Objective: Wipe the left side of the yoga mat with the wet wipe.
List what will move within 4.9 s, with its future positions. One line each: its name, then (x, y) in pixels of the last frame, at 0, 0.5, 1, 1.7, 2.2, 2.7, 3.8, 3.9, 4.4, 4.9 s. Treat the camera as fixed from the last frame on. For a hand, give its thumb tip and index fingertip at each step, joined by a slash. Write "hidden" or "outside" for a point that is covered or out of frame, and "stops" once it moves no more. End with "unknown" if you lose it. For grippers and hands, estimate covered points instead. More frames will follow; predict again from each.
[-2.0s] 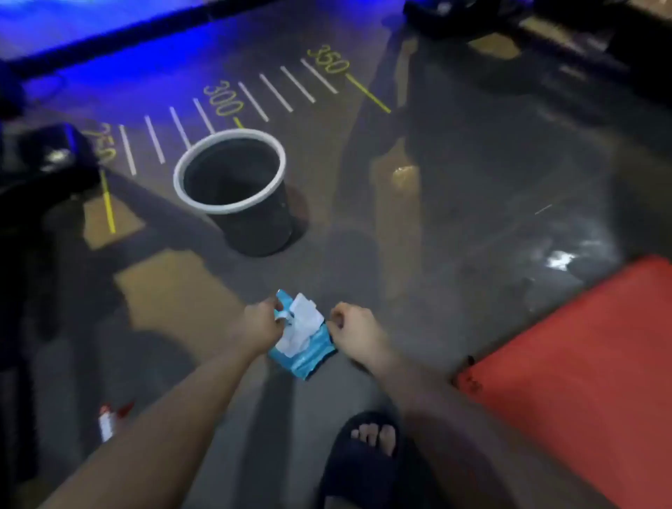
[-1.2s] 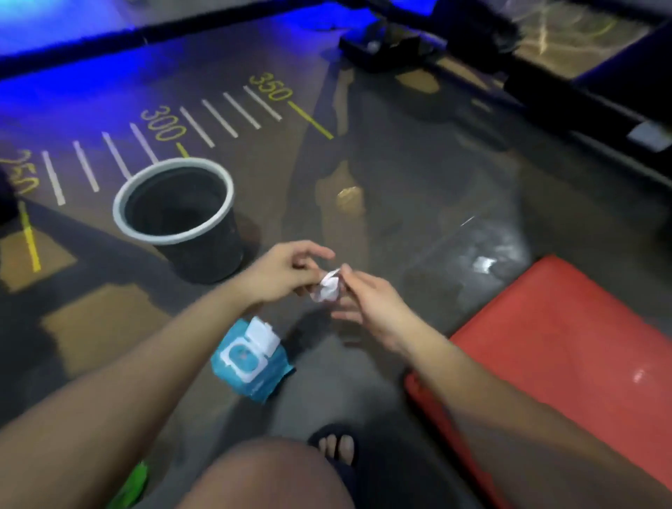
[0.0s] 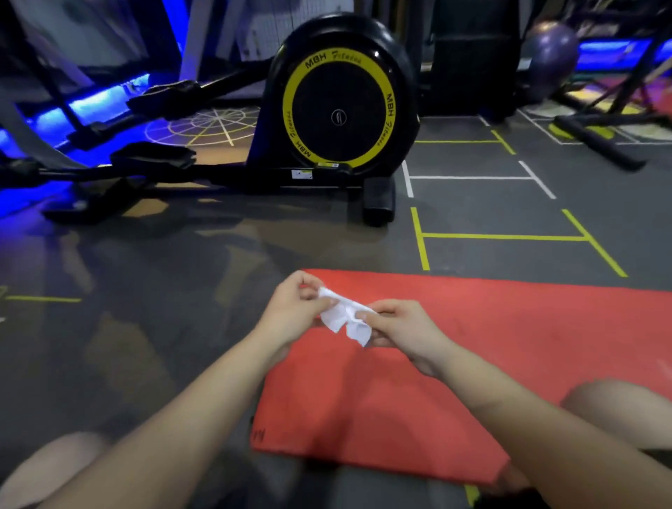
white wet wipe: (345, 315) (352, 312) (308, 315) (289, 326) (287, 373) (299, 415) (282, 346) (282, 334) (305, 281) (301, 286)
red yoga mat: (525, 373) (525, 373) (525, 373) (525, 373) (525, 373) (469, 365) (400, 359) stops
left hand: (329, 304)/(321, 293) (338, 317)/(342, 311) (292, 305)/(307, 310) (285, 314)/(295, 331) (282, 367)/(286, 370) (293, 407)/(295, 409) (280, 340)/(279, 344) (283, 333)/(282, 335) (301, 284)/(306, 281) (297, 292)/(300, 285)
right hand: (361, 318)/(359, 319) (369, 308)/(356, 302) (341, 314)/(322, 317) (294, 333)/(286, 330) (355, 422)/(356, 424) (364, 440)/(366, 451) (341, 354)/(347, 335) (339, 342)/(347, 323) stops

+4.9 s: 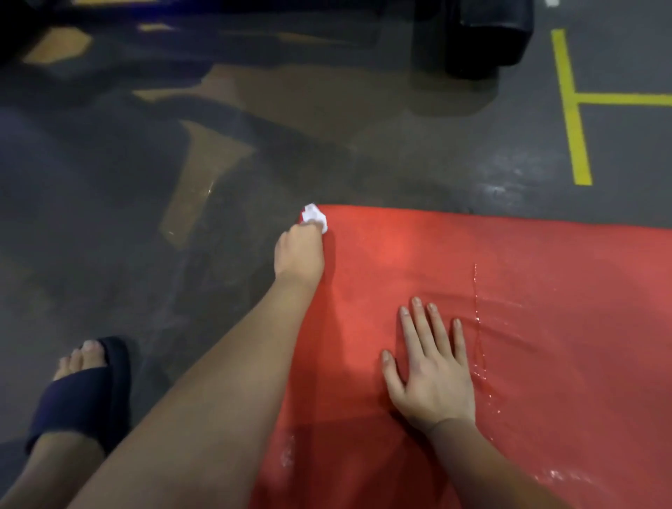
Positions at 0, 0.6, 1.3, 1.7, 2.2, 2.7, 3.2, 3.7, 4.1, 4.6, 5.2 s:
white wet wipe: (314, 218) (304, 258) (307, 248) (299, 282) (295, 309) (289, 317) (290, 338) (298, 340) (302, 331) (281, 376) (290, 375)
left hand: (304, 232)/(312, 214) (291, 279)/(309, 250) (295, 265)/(308, 246) (283, 304)/(302, 280) (265, 323)/(293, 307) (271, 325)/(288, 322) (279, 362)/(295, 343) (269, 355)/(292, 352) (286, 352)/(308, 327) (260, 408)/(282, 376) (273, 408)/(288, 372)
right hand: (390, 352)/(410, 308) (390, 353)/(408, 310) (357, 455)/(414, 347) outside/(411, 375) outside/(411, 377) outside/(407, 377) outside/(403, 378) outside/(408, 379) outside/(410, 379) outside/(410, 377) outside/(404, 377)

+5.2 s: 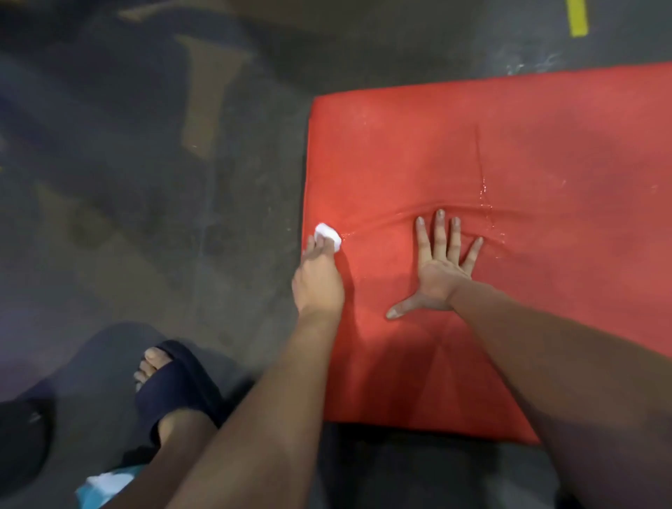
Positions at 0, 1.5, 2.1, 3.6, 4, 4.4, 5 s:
white wet wipe: (328, 236) (308, 345) (323, 388) (339, 315) (337, 284) (344, 268) (354, 221)
left hand: (318, 260)/(325, 236) (307, 356)/(295, 335) (318, 404)/(325, 376) (333, 310)/(337, 301) (334, 312)/(335, 287) (328, 283)/(337, 262) (348, 218)/(350, 219)
right hand: (382, 324)/(422, 219) (395, 381)/(419, 296) (393, 383)/(424, 295) (403, 238)/(415, 199) (410, 237)/(419, 198) stops

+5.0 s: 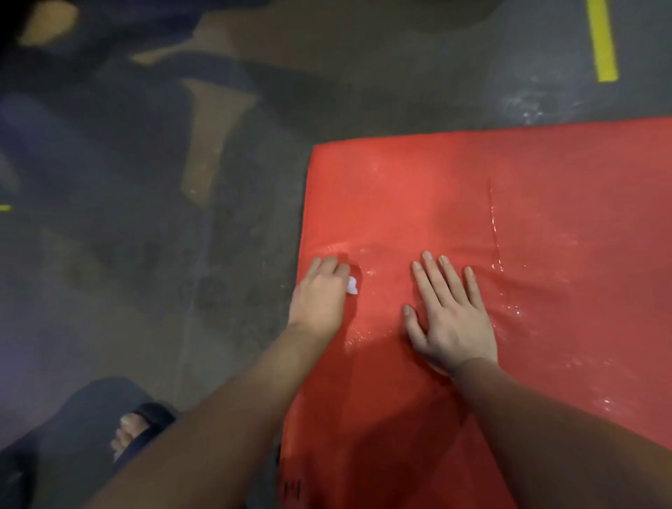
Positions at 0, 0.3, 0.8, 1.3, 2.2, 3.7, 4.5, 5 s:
white wet wipe: (350, 284) (341, 281) (345, 295) (345, 228) (351, 133) (350, 171) (361, 235) (358, 287)
left hand: (343, 282)/(346, 281) (341, 273)/(335, 273) (335, 292)/(340, 294) (341, 225)/(344, 234) (339, 131)/(342, 135) (344, 198)/(357, 159) (344, 255)/(368, 231) (348, 295)/(361, 287)
right hand: (413, 307)/(423, 262) (412, 306)/(423, 262) (413, 308)/(423, 264) (412, 307)/(420, 262) (413, 312)/(424, 266) (416, 402)/(470, 345) (416, 410)/(465, 333) (420, 419)/(471, 329)

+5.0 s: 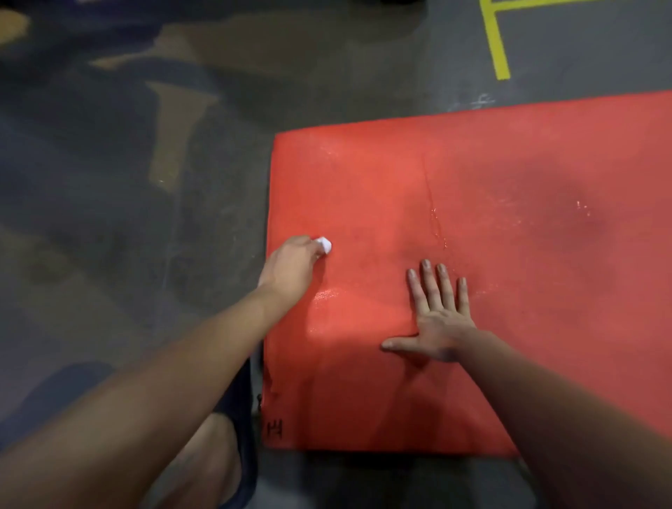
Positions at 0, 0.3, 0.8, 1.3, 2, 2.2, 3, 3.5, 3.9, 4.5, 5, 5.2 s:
white wet wipe: (322, 246) (319, 241) (312, 286) (317, 318) (322, 413) (316, 384) (344, 389) (331, 312) (333, 285) (331, 227) (332, 184) (322, 158)
left hand: (314, 252)/(324, 246) (317, 247)/(313, 253) (304, 303)/(309, 302) (312, 328)/(311, 329) (316, 420)/(319, 420) (313, 391)/(316, 392) (332, 399)/(331, 396) (325, 314)/(329, 315) (329, 290)/(332, 285) (327, 233)/(325, 233) (321, 190)/(327, 189) (314, 160)/(317, 159)
right hand: (381, 342)/(417, 267) (380, 343)/(415, 269) (380, 344)/(415, 269) (380, 344)/(414, 267) (380, 340)/(414, 271) (389, 322)/(415, 273) (397, 316)/(417, 273) (400, 309)/(417, 273) (388, 222)/(393, 192) stops

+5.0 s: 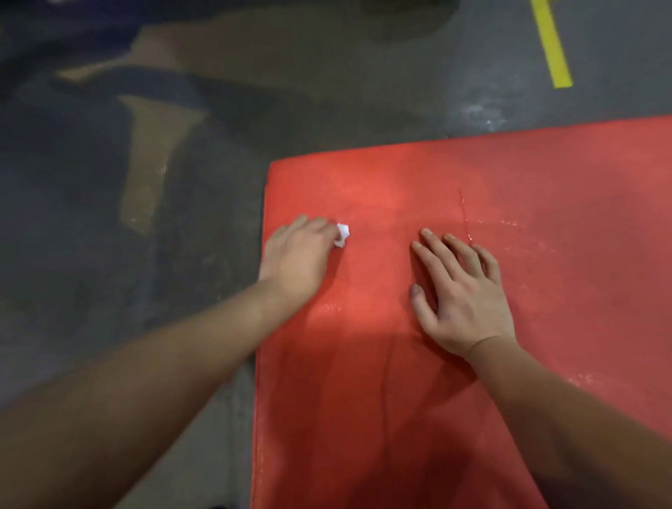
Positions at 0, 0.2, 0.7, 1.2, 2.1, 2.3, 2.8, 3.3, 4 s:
white wet wipe: (341, 234) (328, 197) (326, 163) (343, 170) (346, 235) (345, 249) (349, 286) (364, 335) (353, 330)
left hand: (327, 242)/(335, 240) (318, 200)/(322, 197) (318, 175)/(325, 171) (329, 196)/(341, 190) (333, 250)/(344, 247) (340, 271)/(348, 265) (334, 305)/(349, 301) (341, 349)/(355, 357) (332, 342)/(348, 336)
right hand: (419, 284)/(423, 242) (418, 287)/(423, 244) (419, 285)/(423, 241) (419, 285)/(423, 238) (408, 289)/(414, 236) (424, 372)/(476, 267) outside/(499, 365) outside/(499, 366) outside/(491, 366)

